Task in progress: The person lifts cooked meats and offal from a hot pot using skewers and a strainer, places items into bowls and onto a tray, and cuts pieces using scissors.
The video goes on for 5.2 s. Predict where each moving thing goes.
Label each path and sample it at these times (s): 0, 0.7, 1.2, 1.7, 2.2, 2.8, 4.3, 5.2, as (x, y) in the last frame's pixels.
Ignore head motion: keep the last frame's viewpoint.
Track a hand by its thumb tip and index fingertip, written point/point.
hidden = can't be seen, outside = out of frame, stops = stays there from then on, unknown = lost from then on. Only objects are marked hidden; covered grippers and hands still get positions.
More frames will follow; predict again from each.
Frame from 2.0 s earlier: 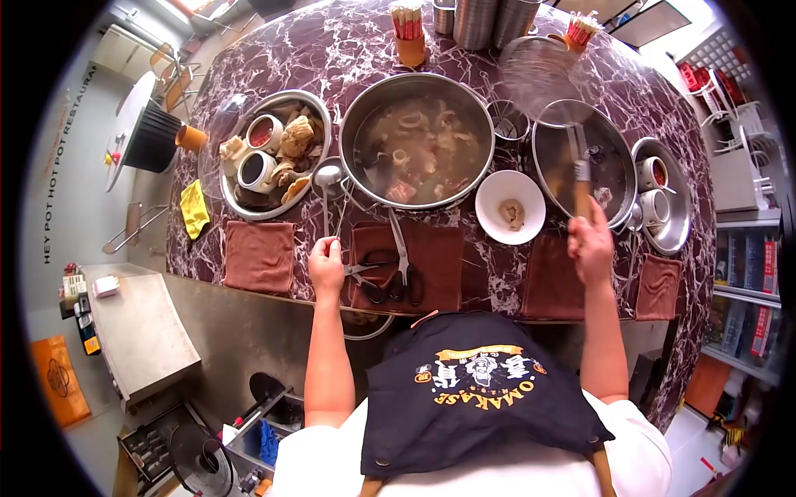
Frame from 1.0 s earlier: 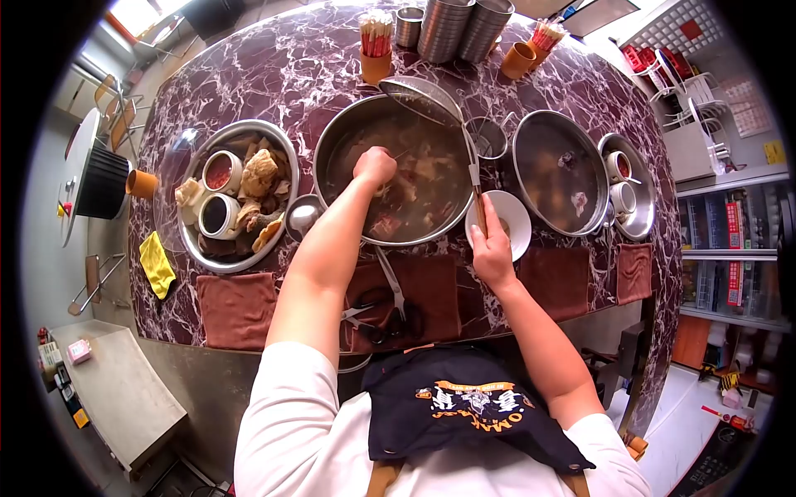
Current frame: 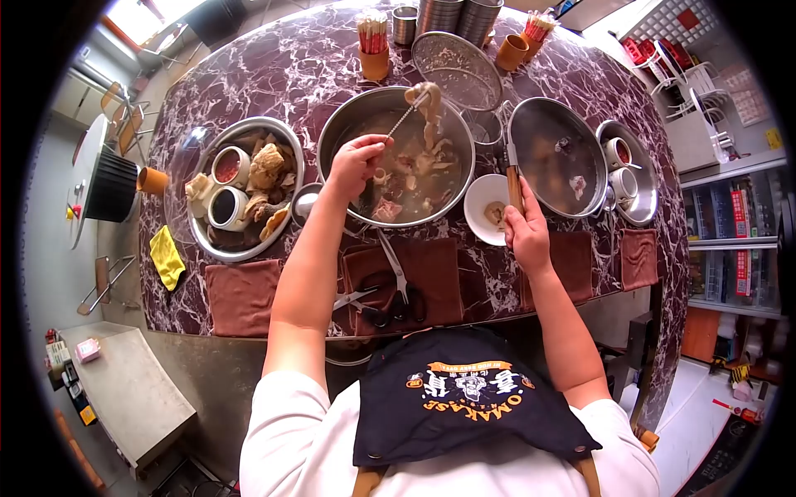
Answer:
wire mesh strainer with wooden handle: (459, 75) (418, 139) (486, 92) (484, 85) (473, 83) (408, 153) (491, 112) (485, 108)
long thin metal fork: (403, 119) (357, 156) (391, 145) (422, 136) (366, 113) (367, 133) hidden (393, 130)
coiled piece of cooked intestine: (428, 107) (423, 137) (492, 84) (485, 97) (480, 96) (409, 166) (491, 117) (489, 116)
long piece of cooked intestine: hidden hidden hidden (443, 129) (388, 96) (429, 138) (504, 110) (503, 109)
left hand: (382, 145)/(390, 141) (330, 173)/(331, 170) (406, 151)/(407, 149) (405, 156)/(410, 152) (341, 142)/(350, 134) (338, 151)/(341, 149) (409, 172)/(412, 172) (360, 157)/(369, 153)
right hand: (511, 208)/(517, 179) (479, 220)/(461, 207) (540, 216)/(528, 191) (546, 217)/(532, 191) (534, 201)/(519, 179) (485, 240)/(466, 225) (540, 237)/(528, 213) (528, 231)/(517, 207)

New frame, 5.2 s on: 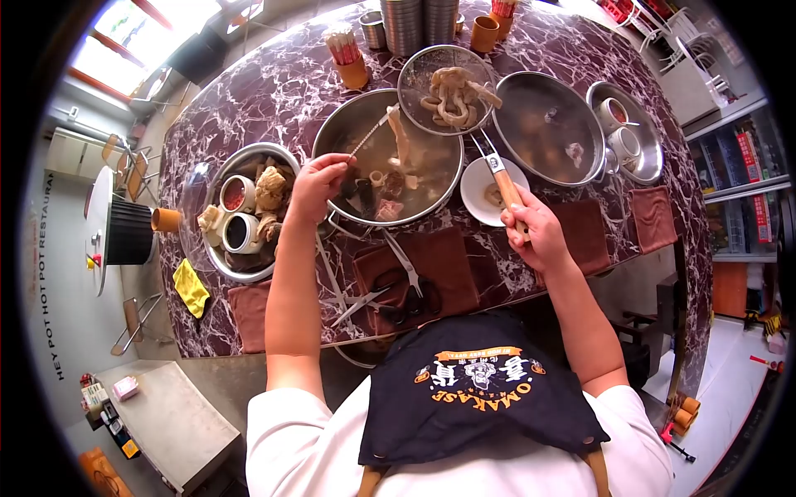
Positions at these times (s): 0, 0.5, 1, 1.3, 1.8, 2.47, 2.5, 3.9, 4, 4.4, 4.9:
wire mesh strainer with wooden handle: (449, 93) (413, 127) (385, 160) (326, 214) (337, 414) (375, 346) (375, 347) (407, 140) (409, 149) (407, 151) (417, 143)
long thin metal fork: (371, 133) (348, 107) (304, 359) (440, 469) (469, 485) hidden hidden (292, 380) (281, 366) (307, 307) (365, 214)
coiled piece of cooked intestine: (450, 99) (416, 131) (388, 168) (319, 225) (339, 417) (383, 360) (383, 360) hidden hidden hidden hidden
long piece of cooked intestine: (463, 89) (428, 121) (394, 155) (318, 215) (339, 408) (384, 358) (384, 358) hidden hidden hidden hidden
pale strip of cooked intestine: (398, 134) (378, 91) (377, 164) (311, 227) (331, 417) (378, 363) (378, 363) hidden hidden hidden hidden
left hand: (344, 164)/(352, 159) (322, 135)/(329, 130) (331, 380)/(325, 374) (458, 462)/(457, 460) (486, 482)/(489, 480) (528, 481)/(530, 479) (526, 482)/(528, 479) (314, 392)/(318, 392) (303, 380)/(306, 380) (316, 324)/(317, 321) (349, 244)/(348, 239)
right hand: (516, 205)/(503, 183) (486, 211)/(471, 196) (485, 205)/(465, 194) (453, 255)/(427, 239) (421, 405)/(405, 402) (408, 344)/(406, 337) (408, 347)/(407, 343) (470, 159)/(460, 148) (477, 160)/(471, 162) (497, 159)/(486, 161) (511, 178)/(492, 161)

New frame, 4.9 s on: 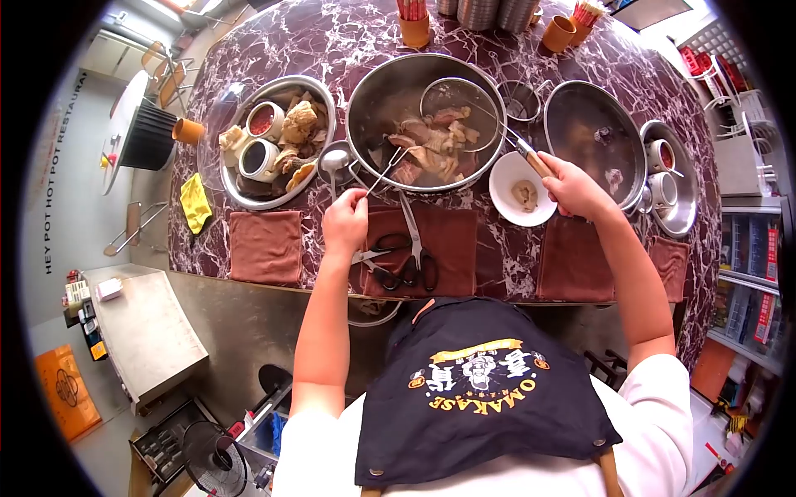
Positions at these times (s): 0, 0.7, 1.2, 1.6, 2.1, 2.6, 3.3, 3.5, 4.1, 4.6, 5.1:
wire mesh strainer with wooden handle: (461, 116) (462, 108) (442, 115) (434, 116) (442, 114) (448, 116) (466, 113) (468, 115) (482, 112) (460, 107) (508, 144)
long thin metal fork: (387, 171) (392, 125) (293, 176) (243, 210) (229, 231) (364, 152) (421, 132) (401, 146) (423, 150) (396, 159) (455, 117)
small brown piece of meat: hidden (410, 97) (302, 153) (249, 191) hidden hidden hidden hidden hidden hidden hidden
pale ragged piece of tripe: hidden hidden hidden hidden hidden (429, 145) (448, 132) (453, 131) (442, 130) (417, 137) (491, 92)
left hand: (363, 197)/(363, 192) (375, 153)/(381, 149) (266, 234)/(271, 228) (242, 228)/(246, 225) (226, 250)/(226, 247) (337, 180)/(340, 176) (402, 152)/(404, 152) (378, 164)/(378, 163) (413, 161)/(412, 161) (382, 178)/(384, 174) (432, 145)/(438, 137)
right hand: (546, 181)/(532, 158) (544, 181)/(533, 157) (532, 183)/(523, 158) (519, 181)/(511, 157) (519, 186)/(516, 163) (527, 193)/(525, 167) (540, 196)/(533, 173) (536, 197)/(532, 172) (531, 192)/(520, 173) (527, 202)/(519, 179) (496, 214)/(491, 195)

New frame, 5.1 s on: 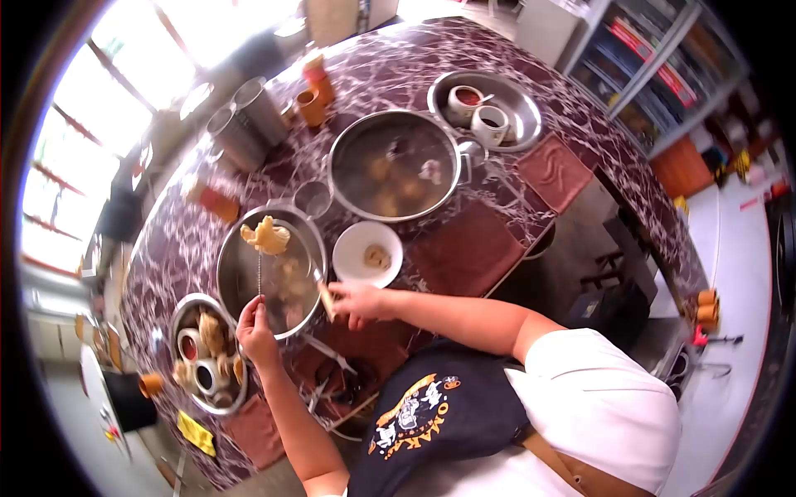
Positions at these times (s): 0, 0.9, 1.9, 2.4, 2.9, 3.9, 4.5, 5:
wire mesh strainer with wooden handle: (294, 263) hidden (285, 247) (248, 283) (249, 291) (256, 249) (293, 218) (327, 211)
long thin metal fork: (260, 273) hidden hidden (276, 435) (262, 323) (317, 293) (328, 299) (338, 285)
pale ragged piece of tripe: (265, 235) (498, 101) hidden hidden hidden hidden hidden hidden
rounded beige piece of meat: hidden hidden hidden hidden hidden (314, 267) (351, 266) (351, 266)
bunch of small meat scraps: hidden hidden hidden hidden (275, 273) (285, 237) (319, 211) (356, 254)
left hand: (262, 304)/(263, 296) (481, 109)/(477, 110) (294, 345)/(294, 343) (286, 445)/(288, 444) (256, 344)/(259, 341) (317, 317)/(317, 310) (324, 321)/(323, 315) (332, 312)/(329, 307)
right hand: (336, 308)/(330, 295) (555, 239)/(543, 234) (371, 272)/(367, 276) (315, 288)/(313, 286) (321, 291)/(319, 291) (361, 257)/(346, 249) (425, 265)/(405, 238) (453, 273)/(438, 241)

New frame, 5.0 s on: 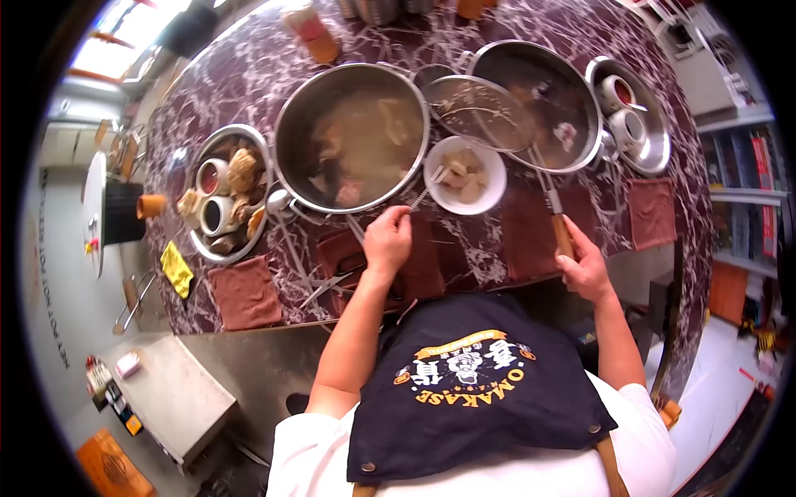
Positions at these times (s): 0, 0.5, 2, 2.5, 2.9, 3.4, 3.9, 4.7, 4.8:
wire mesh strainer with wooden handle: (481, 116) (343, 101) (327, 147) (337, 133) (335, 133) (328, 108) (347, 120) (433, 96) (380, 103)
long thin metal fork: (427, 190) (364, 230) (297, 178) (309, 180) (326, 175) (260, 163) (211, 164) (243, 193) (246, 198)
slender beige piece of offal: hidden hidden (315, 168) (329, 159) (342, 152) (269, 125) hidden hidden hidden
left hand: (405, 215)/(404, 208) (355, 267)/(355, 259) (303, 221)/(305, 214) (296, 207)/(296, 203) (316, 196)/(316, 192) (260, 193)/(263, 186) (205, 181)/(205, 180) (245, 229)/(246, 225) (251, 237)/(252, 231)
right hand: (559, 258)/(561, 216) (435, 163)/(426, 132) (452, 212)/(431, 193) (443, 197)/(426, 178) (443, 211)/(430, 184) (443, 189)/(428, 169) (444, 221)/(441, 190) (529, 236)/(531, 192) (493, 217)/(489, 177)

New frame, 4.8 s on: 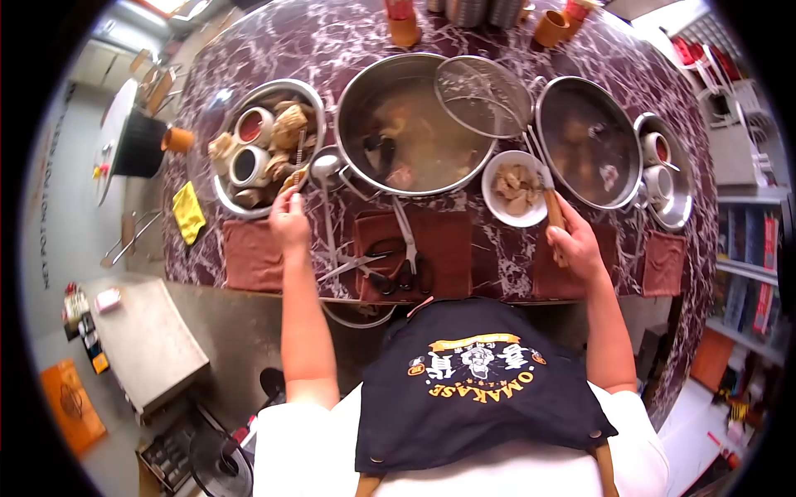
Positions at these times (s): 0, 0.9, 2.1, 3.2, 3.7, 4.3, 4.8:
wire mesh strainer with wooden handle: (485, 99) (411, 124) (447, 96) (417, 95) (408, 106) (429, 84) (445, 64)
long thin metal fork: (300, 152) (356, 194) (307, 168) (298, 238) (351, 148) (388, 128) (377, 119)
dark curved piece of offal: (384, 154) (383, 156) (326, 132) (299, 143) (299, 143) (299, 143) hidden
left hand: (294, 193)/(296, 188) (340, 224)/(337, 219) (308, 198)/(308, 194) (297, 253)/(300, 252) (332, 173)/(331, 172) (381, 147)/(383, 142) (367, 147)/(371, 140)
right hand: (552, 231)/(552, 195) (489, 188)/(474, 168) (540, 194)/(519, 171) (482, 150)/(471, 139) (495, 169)/(480, 152) (512, 217)/(514, 177) (509, 226)/(523, 183)

